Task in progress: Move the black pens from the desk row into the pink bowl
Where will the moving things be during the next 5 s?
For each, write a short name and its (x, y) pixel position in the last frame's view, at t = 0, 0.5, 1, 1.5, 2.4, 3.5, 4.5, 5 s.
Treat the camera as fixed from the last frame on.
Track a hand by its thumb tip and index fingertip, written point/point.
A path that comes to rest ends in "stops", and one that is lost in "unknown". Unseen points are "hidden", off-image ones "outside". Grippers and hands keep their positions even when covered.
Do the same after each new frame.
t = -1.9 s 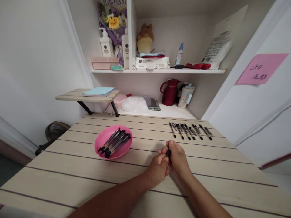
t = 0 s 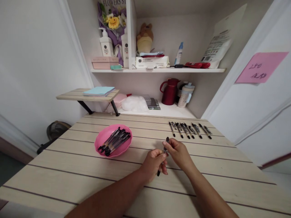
black gel pen: (163, 157) (163, 154) (163, 159) (162, 153) (162, 158) (162, 160) (166, 150) (159, 154)
right hand: (164, 143)/(171, 150) (164, 142)/(165, 147) (172, 142)/(166, 139) (168, 141)/(165, 141) (164, 144)/(167, 147) (168, 139)/(162, 143) (179, 131)/(175, 142) (172, 125)/(172, 139)

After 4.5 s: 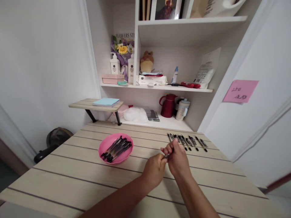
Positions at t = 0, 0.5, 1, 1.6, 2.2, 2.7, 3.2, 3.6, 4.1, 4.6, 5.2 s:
black gel pen: (165, 157) (159, 161) (164, 169) (158, 155) (158, 156) (159, 155) (159, 156) (159, 157) (159, 160) stops
small silver pen tip cone: hidden hidden (169, 158) (159, 141) (160, 142) (161, 142) (161, 143) (161, 142) hidden hidden (165, 143)
left hand: (167, 160)/(168, 165) (163, 159)/(161, 164) (163, 172)/(163, 182) (158, 150)/(161, 156) (160, 151)/(161, 156) (160, 151)/(162, 156) (159, 150)/(162, 156) (160, 149)/(164, 154) (161, 149)/(163, 155) (162, 149)/(163, 155) (163, 151)/(164, 157)
right hand: (176, 140)/(173, 150) (170, 134)/(170, 148) (186, 128)/(188, 138) (167, 136)/(169, 132) (163, 128)/(166, 130) (162, 134)/(163, 134) (167, 128)/(167, 131) (161, 141)/(162, 147) (162, 143)/(161, 149) (161, 144)/(161, 150) (168, 140)/(166, 141)

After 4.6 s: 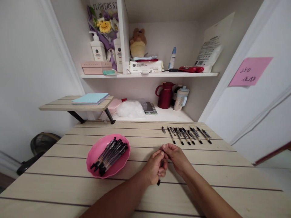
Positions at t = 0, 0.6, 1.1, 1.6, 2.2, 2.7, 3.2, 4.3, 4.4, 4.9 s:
black gel pen: (161, 166) (162, 165) (162, 167) (162, 167) (162, 166) (162, 166) (162, 166) (162, 165) (161, 164) (155, 153)
left hand: (164, 151)/(166, 158) (166, 153)/(167, 159) (164, 152)/(168, 157) (164, 152)/(168, 158) (165, 152)/(169, 158) (164, 152)/(169, 158) (164, 152)/(169, 158) (164, 151)/(168, 157) (161, 149)/(166, 154) (152, 144)/(155, 144)
right hand: (163, 146)/(163, 152) (170, 140)/(168, 140) (169, 141)/(167, 141) (172, 136)/(170, 136) (168, 135)/(167, 136) (167, 135)/(168, 135) (164, 131)/(169, 133) (166, 130)/(171, 133) (168, 131)/(171, 136) (159, 162)/(163, 167)

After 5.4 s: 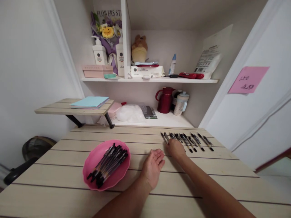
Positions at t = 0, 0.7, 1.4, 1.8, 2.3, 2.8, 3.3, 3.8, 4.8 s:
black gel pen: hidden hidden hidden hidden hidden (104, 150) (159, 190) (161, 191) (154, 177)
clear and black pen cap: hidden hidden hidden hidden hidden (106, 147) (164, 168) (166, 171) hidden
left hand: (151, 150)/(159, 150) (154, 152)/(161, 153) (158, 155)/(160, 153) (153, 153)/(153, 150) (107, 159)/(106, 159) (107, 154)/(107, 153) (167, 177)/(164, 180) (167, 181)/(166, 180) (157, 168)/(159, 166)
right hand: (169, 145)/(169, 146) (170, 144)/(171, 145) (170, 164)/(169, 168) (164, 175)/(165, 177) (164, 176)/(165, 177) (164, 177)/(167, 181) (163, 160)/(157, 168) (168, 157)/(162, 164) (168, 142)/(167, 142)

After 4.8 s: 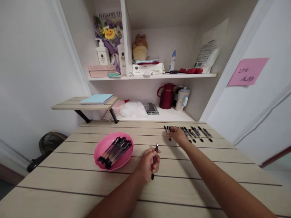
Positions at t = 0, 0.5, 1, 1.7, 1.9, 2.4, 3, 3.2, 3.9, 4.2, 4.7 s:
small silver pen tip cone: (157, 144) (158, 145) (159, 144) (159, 145) (159, 144) (159, 145) (159, 146) (159, 146) (160, 145) (164, 138) hidden
right hand: (168, 134)/(168, 134) (162, 127)/(163, 128) unknown

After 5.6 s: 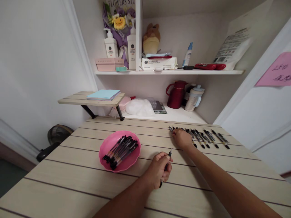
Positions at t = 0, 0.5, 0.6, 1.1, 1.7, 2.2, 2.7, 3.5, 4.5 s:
black gel pen: (165, 168) (166, 168) (165, 167) (162, 158) (170, 135) stops
left hand: (170, 158)/(171, 160) (170, 157)/(171, 159) (168, 155)/(169, 158) (157, 147)/(161, 146) (156, 146)/(163, 145) (158, 147)/(164, 146) (165, 153)/(166, 149) (119, 149)/(118, 149) (181, 176)/(177, 178)
right hand: (173, 135)/(174, 135) (177, 136)/(178, 138) (177, 141)/(178, 146) (166, 169)/(171, 174) (173, 142)/(173, 143) (172, 142)/(173, 142) (174, 151)/(174, 153) (172, 159)/(173, 161) (182, 152)/(180, 158)

